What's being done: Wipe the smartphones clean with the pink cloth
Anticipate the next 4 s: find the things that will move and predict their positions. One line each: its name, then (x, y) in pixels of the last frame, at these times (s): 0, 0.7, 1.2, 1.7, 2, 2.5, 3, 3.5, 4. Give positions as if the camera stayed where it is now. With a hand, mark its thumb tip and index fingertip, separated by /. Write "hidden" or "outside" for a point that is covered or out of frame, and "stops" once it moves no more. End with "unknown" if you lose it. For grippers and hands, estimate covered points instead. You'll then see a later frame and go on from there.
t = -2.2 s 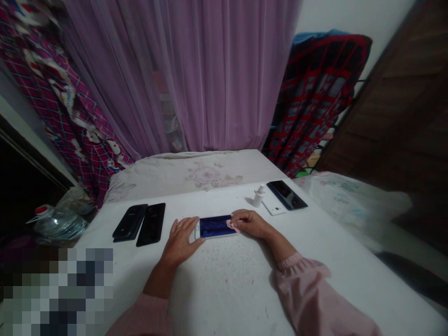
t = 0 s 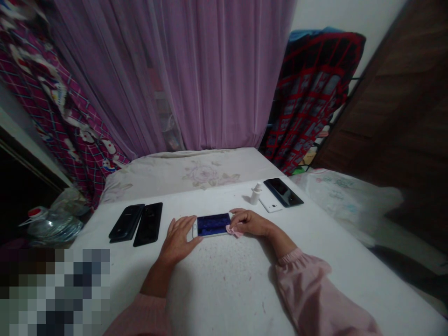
small pink cloth: (232, 230) (227, 216) (229, 222) (226, 218) (230, 226) (225, 215) (228, 220) (225, 214) (228, 221)
right hand: (232, 229)/(232, 231) (227, 216)/(226, 217) (228, 221)/(228, 223) (227, 217)/(226, 220) (229, 225)/(229, 227) (226, 214)/(223, 213) (226, 222)/(226, 223) (226, 213)/(225, 214) (226, 222)/(227, 224)

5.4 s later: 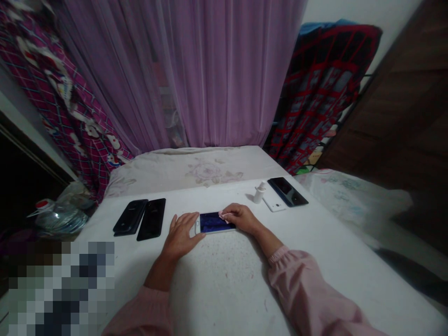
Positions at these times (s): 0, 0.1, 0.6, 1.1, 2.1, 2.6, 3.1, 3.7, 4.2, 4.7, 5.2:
small pink cloth: (223, 216) (223, 215) (225, 224) (222, 214) (225, 225) (222, 218) (219, 213) (218, 218) (220, 224) (217, 214) (216, 213)
right hand: (222, 216)/(222, 217) (222, 214)/(222, 215) (223, 224)/(226, 228) (222, 214)/(222, 216) (223, 226)/(226, 228) (220, 218)/(221, 221) (218, 213)/(218, 215) (216, 217)/(216, 220) (217, 224)/(219, 228) (215, 213)/(216, 215) (215, 213)/(215, 215)

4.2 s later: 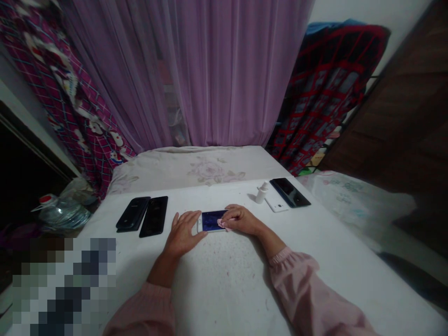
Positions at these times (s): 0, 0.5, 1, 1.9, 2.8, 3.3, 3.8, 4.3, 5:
small pink cloth: (223, 223) (220, 213) (219, 212) (217, 211) (217, 221) (214, 212) (214, 220) (212, 221) (210, 218)
right hand: (220, 223)/(222, 227) (218, 212)/(218, 214) (218, 211)/(217, 213) (217, 211)/(215, 211) (214, 218)/(215, 222) (213, 211)/(213, 214) (211, 219)/(213, 222) (209, 218)/(211, 223) (209, 218)/(209, 220)

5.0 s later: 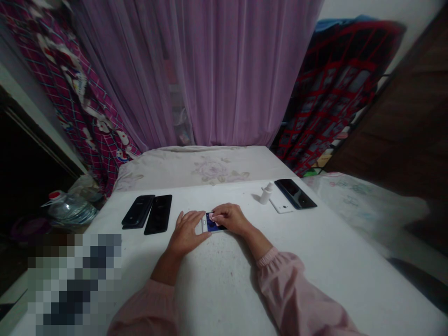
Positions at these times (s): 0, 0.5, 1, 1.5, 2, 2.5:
right hand: (212, 218)/(211, 219) (211, 213)/(210, 214) (211, 222)/(210, 222) (212, 224)/(211, 223) (211, 217)/(209, 219) (219, 212)/(217, 212)

